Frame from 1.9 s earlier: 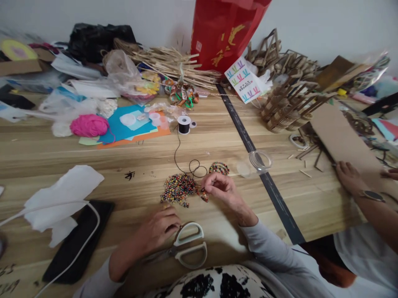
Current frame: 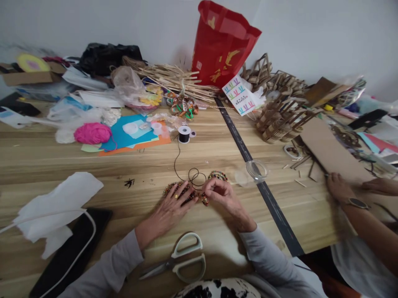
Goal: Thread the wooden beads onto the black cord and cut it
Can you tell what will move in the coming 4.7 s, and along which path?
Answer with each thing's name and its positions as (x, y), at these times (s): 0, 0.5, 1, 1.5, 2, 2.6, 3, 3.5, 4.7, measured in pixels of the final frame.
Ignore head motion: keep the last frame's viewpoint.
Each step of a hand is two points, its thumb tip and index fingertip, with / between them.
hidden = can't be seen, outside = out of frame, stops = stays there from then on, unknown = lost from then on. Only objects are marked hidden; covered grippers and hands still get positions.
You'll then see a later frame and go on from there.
black cord strung with wooden beads: (205, 199) (206, 197) (209, 195) (208, 196) (207, 197) (195, 212) (191, 209) (188, 214) (187, 214)
left hand: (188, 209)/(199, 199) (187, 205)/(197, 196) (190, 203)/(203, 198) (188, 205)/(201, 198) (191, 201)/(199, 194) (194, 207)/(193, 209) (190, 208)/(191, 211) (190, 211)/(187, 212) (186, 210)/(187, 214)
right hand: (207, 193)/(208, 195) (210, 189)/(212, 193) (213, 187)/(214, 189) (213, 187)/(214, 190) (212, 189)/(214, 191) (194, 204)/(195, 206) (191, 206)/(194, 209) (192, 210)/(192, 213) (189, 207)/(191, 211)

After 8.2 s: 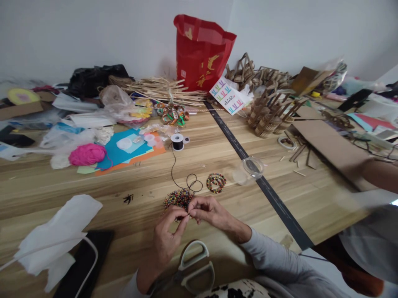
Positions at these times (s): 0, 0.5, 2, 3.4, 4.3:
black cord strung with wooden beads: (189, 217) (188, 217) (189, 218) (190, 224) (189, 225)
right hand: (191, 214)/(190, 216) (189, 218)/(189, 216) (191, 216)/(189, 217) (192, 217)/(193, 220) (189, 222)/(191, 223)

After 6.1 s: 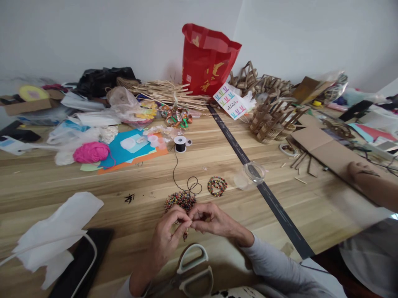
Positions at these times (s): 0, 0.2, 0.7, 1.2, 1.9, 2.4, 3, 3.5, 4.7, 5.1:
black cord strung with wooden beads: (186, 233) (189, 226) (192, 226) (193, 226) (191, 222) (188, 222) (187, 222) (188, 225) (188, 221) (190, 218)
left hand: (190, 219)/(190, 227) (190, 220)/(190, 227) (193, 222)/(190, 220) (196, 223)/(190, 225) (193, 223)/(189, 224) (191, 221)/(190, 225) (186, 216)/(186, 223) (186, 216)/(188, 224) (185, 213)/(184, 221) (187, 216)/(184, 221)
right hand: (189, 227)/(191, 225) (188, 228)/(191, 227) (192, 223)/(194, 221) (192, 219)/(193, 222) (193, 220)/(193, 224) (192, 224)/(191, 226) (189, 220)/(192, 224) (192, 223)/(196, 232) (191, 222)/(187, 221) (193, 218)/(192, 220)

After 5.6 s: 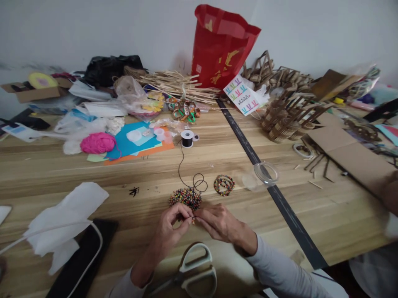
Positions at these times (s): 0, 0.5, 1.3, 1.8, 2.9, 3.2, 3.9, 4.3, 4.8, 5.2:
black cord strung with wooden beads: (193, 221) (192, 225) (192, 229) (191, 224) (192, 228) (191, 230) (192, 236) (193, 227) (193, 230) (194, 233)
left hand: (191, 218)/(188, 223) (193, 219)/(188, 223) (192, 221)/(186, 222) (192, 217)/(188, 218) (194, 221)/(191, 221) (196, 224)/(192, 222) (192, 230)/(191, 227) (195, 222)/(191, 223) (194, 224)/(191, 224) (193, 227)/(192, 226)
right hand: (198, 221)/(196, 222) (198, 222)/(197, 226) (198, 223)/(197, 227) (196, 220)/(193, 213) (196, 220)/(194, 223) (198, 223)/(194, 226) (198, 228)/(195, 233) (197, 221)/(196, 225) (196, 224)/(196, 228) (197, 228)/(195, 232)

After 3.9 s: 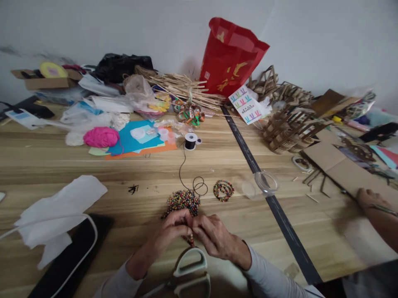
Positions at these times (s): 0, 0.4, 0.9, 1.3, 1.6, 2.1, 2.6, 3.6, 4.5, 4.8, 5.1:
black cord strung with wooden beads: (190, 238) (192, 229) (192, 233) (192, 236) (193, 231) (187, 234) (179, 234) (153, 206) (145, 199) stops
white-handled scissors: (176, 280) (176, 280) (176, 280) (176, 280) (176, 280) (176, 280) (176, 280) (186, 271) (165, 195) (164, 194) (162, 194)
left hand: (191, 233)/(190, 229) (194, 225)/(190, 226) (193, 226)/(190, 226) (192, 230)/(191, 228) (195, 225)/(192, 225) (200, 231)/(192, 224) (189, 227)/(188, 223) (159, 198)/(156, 194) (149, 193)/(146, 191) stops
right hand: (197, 231)/(193, 236) (197, 224)/(195, 228) (195, 227)/(195, 231) (196, 231)/(194, 235) (197, 224)/(197, 229) (197, 223)/(197, 225) (194, 219)/(193, 219) (201, 288)/(185, 271) (167, 207)/(161, 187) (164, 205)/(161, 189) (163, 205)/(160, 189)

